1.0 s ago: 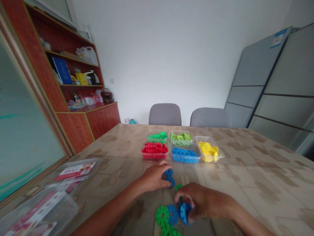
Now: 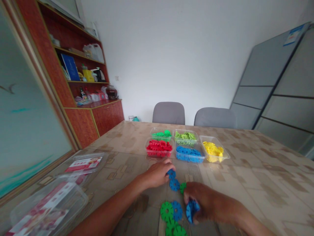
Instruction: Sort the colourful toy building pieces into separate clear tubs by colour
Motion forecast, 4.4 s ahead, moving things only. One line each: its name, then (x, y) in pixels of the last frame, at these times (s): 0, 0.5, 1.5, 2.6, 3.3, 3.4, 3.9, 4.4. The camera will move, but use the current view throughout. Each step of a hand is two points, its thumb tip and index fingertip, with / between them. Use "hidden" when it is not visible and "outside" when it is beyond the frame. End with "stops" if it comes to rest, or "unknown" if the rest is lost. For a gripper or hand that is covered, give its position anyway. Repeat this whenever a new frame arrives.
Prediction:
blue snowflake pieces: (172, 178) (170, 178) (171, 181) (181, 152) hidden hidden hidden hidden
blue snowflake pieces: (192, 211) (194, 210) (180, 207) (198, 167) hidden hidden hidden hidden
green snowflake pieces: (167, 211) (167, 211) (167, 211) (167, 211) (167, 211) (167, 211) (167, 208) (158, 218)
green snowflake pieces: (183, 188) (183, 188) (183, 188) (183, 188) (183, 188) (183, 188) (187, 186) (181, 231)
left hand: (167, 177)/(176, 173) (167, 182)/(171, 174) (169, 186)/(170, 176) (182, 153)/(178, 149) (169, 186)/(173, 181) (166, 207)/(174, 192) (163, 218)/(168, 206) outside/(159, 218)
right hand: (200, 224)/(188, 207) (203, 224)/(192, 205) (184, 224)/(172, 205) (194, 170)/(196, 165) (198, 163)/(196, 162) (195, 177)/(192, 174) (190, 194)/(190, 186) outside/(180, 230)

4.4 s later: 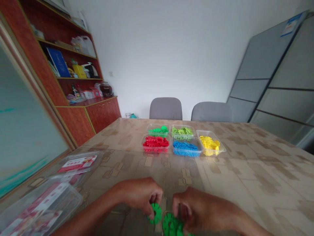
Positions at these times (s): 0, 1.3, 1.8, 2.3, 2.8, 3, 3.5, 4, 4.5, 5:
green snowflake pieces: (155, 213) (169, 216) (161, 149) hidden hidden hidden hidden hidden hidden hidden
green snowflake pieces: (177, 224) (182, 195) hidden hidden hidden hidden hidden hidden hidden hidden
left hand: (154, 231)/(156, 213) (163, 226)/(172, 217) (163, 147)/(161, 145) (156, 129)/(156, 127) (168, 175)/(174, 176) (174, 178)/(181, 180) (173, 188)/(181, 188) (164, 218)/(167, 213) (76, 165)/(80, 166) (63, 172)/(67, 173)
right hand: outside/(176, 223) (184, 200)/(185, 191) unknown

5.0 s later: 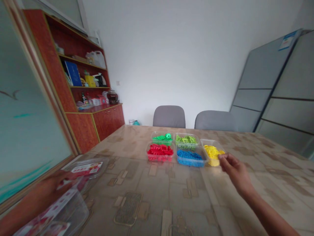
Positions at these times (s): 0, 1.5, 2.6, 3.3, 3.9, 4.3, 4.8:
clear tub of yellow pieces: (214, 154) hidden (179, 209) (180, 211) stops
plain clear lid: hidden hidden hidden outside outside outside (75, 230)
clear lid with long red and white label: (52, 211) (52, 211) (52, 211) (57, 222) (54, 204) (54, 206) (53, 209)
left hand: (71, 178)/(74, 179) (225, 231)/(218, 184) (132, 206)/(142, 181) (80, 186)/(90, 189) (89, 188)/(93, 196) (82, 202)/(86, 211) (97, 191)/(95, 199)

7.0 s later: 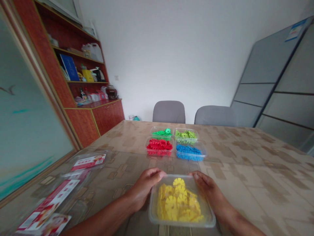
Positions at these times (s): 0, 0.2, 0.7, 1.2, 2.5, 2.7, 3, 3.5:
left hand: (165, 173)/(165, 177) (165, 178)/(170, 176) outside/(185, 185) outside/(184, 183) (169, 227)/(170, 175) (168, 217)/(165, 172) (162, 204)/(162, 175) (168, 204)/(168, 175)
right hand: (193, 173)/(189, 182) (192, 175)/(189, 184) (200, 189)/(190, 186) unknown

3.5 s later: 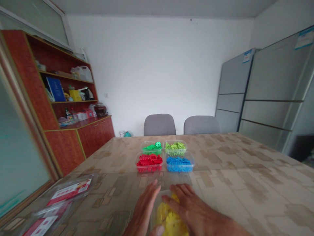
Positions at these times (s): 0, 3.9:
right hand: outside/(161, 196) (162, 214)/(153, 215)

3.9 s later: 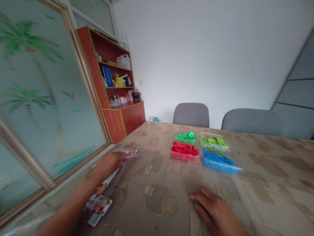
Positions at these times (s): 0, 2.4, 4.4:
clear lid with red and white label: hidden (192, 196) (182, 186)

